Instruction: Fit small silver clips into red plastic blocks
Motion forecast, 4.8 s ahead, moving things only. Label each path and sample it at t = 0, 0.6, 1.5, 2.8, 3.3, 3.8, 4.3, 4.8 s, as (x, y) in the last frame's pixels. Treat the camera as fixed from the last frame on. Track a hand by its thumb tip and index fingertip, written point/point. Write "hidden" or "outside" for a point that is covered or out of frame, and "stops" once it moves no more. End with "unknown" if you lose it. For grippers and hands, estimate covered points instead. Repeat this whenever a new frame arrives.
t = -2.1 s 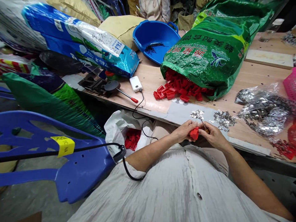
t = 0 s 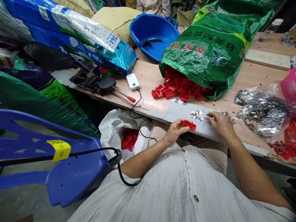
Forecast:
small yellow-handled metal pick: (211, 117) (210, 114) hidden (203, 123) (205, 123) (199, 128) (197, 128) (192, 128)
left hand: (190, 128)/(189, 123) (189, 126)/(188, 123) (190, 126)/(188, 122) (194, 128)/(195, 117) (193, 127)/(193, 115) (189, 128)/(193, 120) stops
right hand: (208, 117)/(206, 116) (208, 115)/(207, 116) (207, 116)/(208, 116) (195, 124)/(197, 123) (199, 124)/(198, 123) (196, 129)/(193, 127) (196, 129)/(192, 127) (193, 128)/(190, 128)

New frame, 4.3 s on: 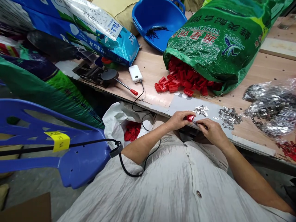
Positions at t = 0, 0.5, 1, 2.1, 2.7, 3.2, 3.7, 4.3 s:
red plastic block: (190, 118) (190, 118) (187, 117) (158, 122) hidden hidden hidden hidden
red plastic block: hidden hidden hidden hidden hidden (189, 93) (188, 100) (194, 116)
small yellow-handled metal pick: (200, 124) (195, 124) (203, 123) (223, 119) (221, 116) (226, 120) (220, 120) (208, 119)
left hand: (191, 123)/(197, 117) (192, 123)/(196, 117) (193, 122)/(191, 117) (162, 123)/(160, 117) (152, 113)/(152, 105) (192, 99)/(190, 93) (188, 106)/(188, 104) (195, 122)/(197, 114)
right hand: (199, 125)/(195, 123) (197, 124)/(193, 124) (202, 126)/(198, 120) (220, 120)/(217, 117) (217, 117)/(216, 117) (220, 120)/(220, 120) (214, 120)/(212, 119) (203, 118)/(202, 118)

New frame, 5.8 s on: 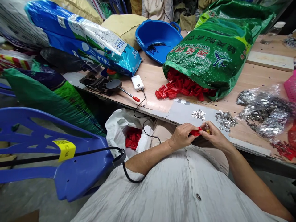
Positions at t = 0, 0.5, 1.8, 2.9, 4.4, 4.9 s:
red plastic block: (196, 132) (197, 135) (190, 121) (191, 120) (187, 122) (187, 122)
small yellow-handled metal pick: (207, 129) (208, 132) (213, 112) (205, 121) (200, 124) (198, 126)
left hand: (198, 134)/(198, 132) (199, 140)/(197, 134) (192, 124)/(191, 114) (195, 125)/(194, 116) (191, 127)/(192, 121) (190, 127)/(192, 120)
right hand: (199, 130)/(202, 129) (202, 136)/(202, 133) (209, 114)/(208, 114) (202, 125)/(198, 119) (198, 125)/(196, 122) (196, 127)/(193, 124)

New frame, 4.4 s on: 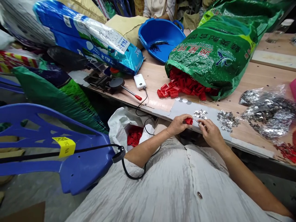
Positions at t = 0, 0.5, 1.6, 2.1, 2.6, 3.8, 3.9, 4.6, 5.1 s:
red plastic block: hidden hidden hidden hidden hidden hidden hidden (174, 94) (184, 108)
small yellow-handled metal pick: (201, 123) (199, 125) (195, 125) (202, 124) (199, 126) (226, 126) (227, 124) (233, 126) (216, 121)
left hand: (192, 126)/(193, 120) (191, 126)/(194, 119) (191, 126)/(192, 120) (192, 124)/(190, 118) (189, 119)/(191, 121) (139, 125)/(136, 119) (147, 118)/(144, 113) (174, 96)/(175, 95) (185, 112)/(184, 103)
right hand: (199, 125)/(197, 122) (197, 127)/(194, 124) (195, 126)/(192, 125) (201, 125)/(197, 121) (196, 128)/(192, 120) (223, 126)/(222, 126) (224, 126)/(224, 125) (226, 126)/(227, 125) (211, 121)/(210, 121)

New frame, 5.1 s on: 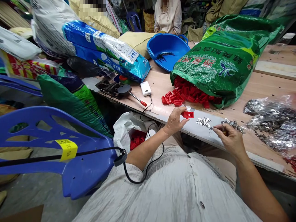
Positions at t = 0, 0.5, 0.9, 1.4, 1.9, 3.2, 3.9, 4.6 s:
red plastic block: (188, 115) (196, 126) (196, 132) (196, 135) (197, 137) (199, 135) (200, 139) (195, 131)
small yellow-handled metal pick: (220, 129) (210, 128) (209, 130) (207, 133) (207, 135) (212, 134) (212, 138) (215, 122)
left hand: (189, 119)/(188, 110) (198, 128)/(198, 120) (196, 127)/(198, 126) (198, 129)/(199, 131) (198, 131)/(200, 132) (200, 129)/(204, 131) (203, 145)/(204, 138) (197, 135)/(196, 126)
right hand: (215, 129)/(215, 129) (205, 127)/(204, 127) (205, 130)/(202, 130) (203, 133)/(199, 133) (203, 135)/(198, 135) (203, 134)/(209, 135) (204, 140)/(204, 137) (213, 123)/(211, 123)

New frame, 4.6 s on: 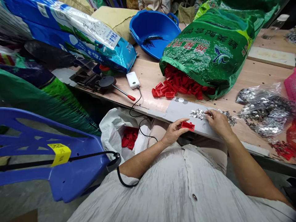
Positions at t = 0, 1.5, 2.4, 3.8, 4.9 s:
red plastic block: (188, 126) (190, 123) (187, 122) (186, 122) (144, 124)
small yellow-handled metal pick: (208, 115) (204, 128) (201, 128) (200, 126) (227, 123)
left hand: (190, 130)/(190, 120) (193, 125)/(194, 115) (190, 128)/(194, 120) (190, 122)/(189, 119) (148, 125)/(146, 117)
right hand: (206, 116)/(204, 115) (197, 129)/(195, 129) (197, 129)/(194, 126) (198, 129)/(194, 121) (223, 122)/(221, 121)

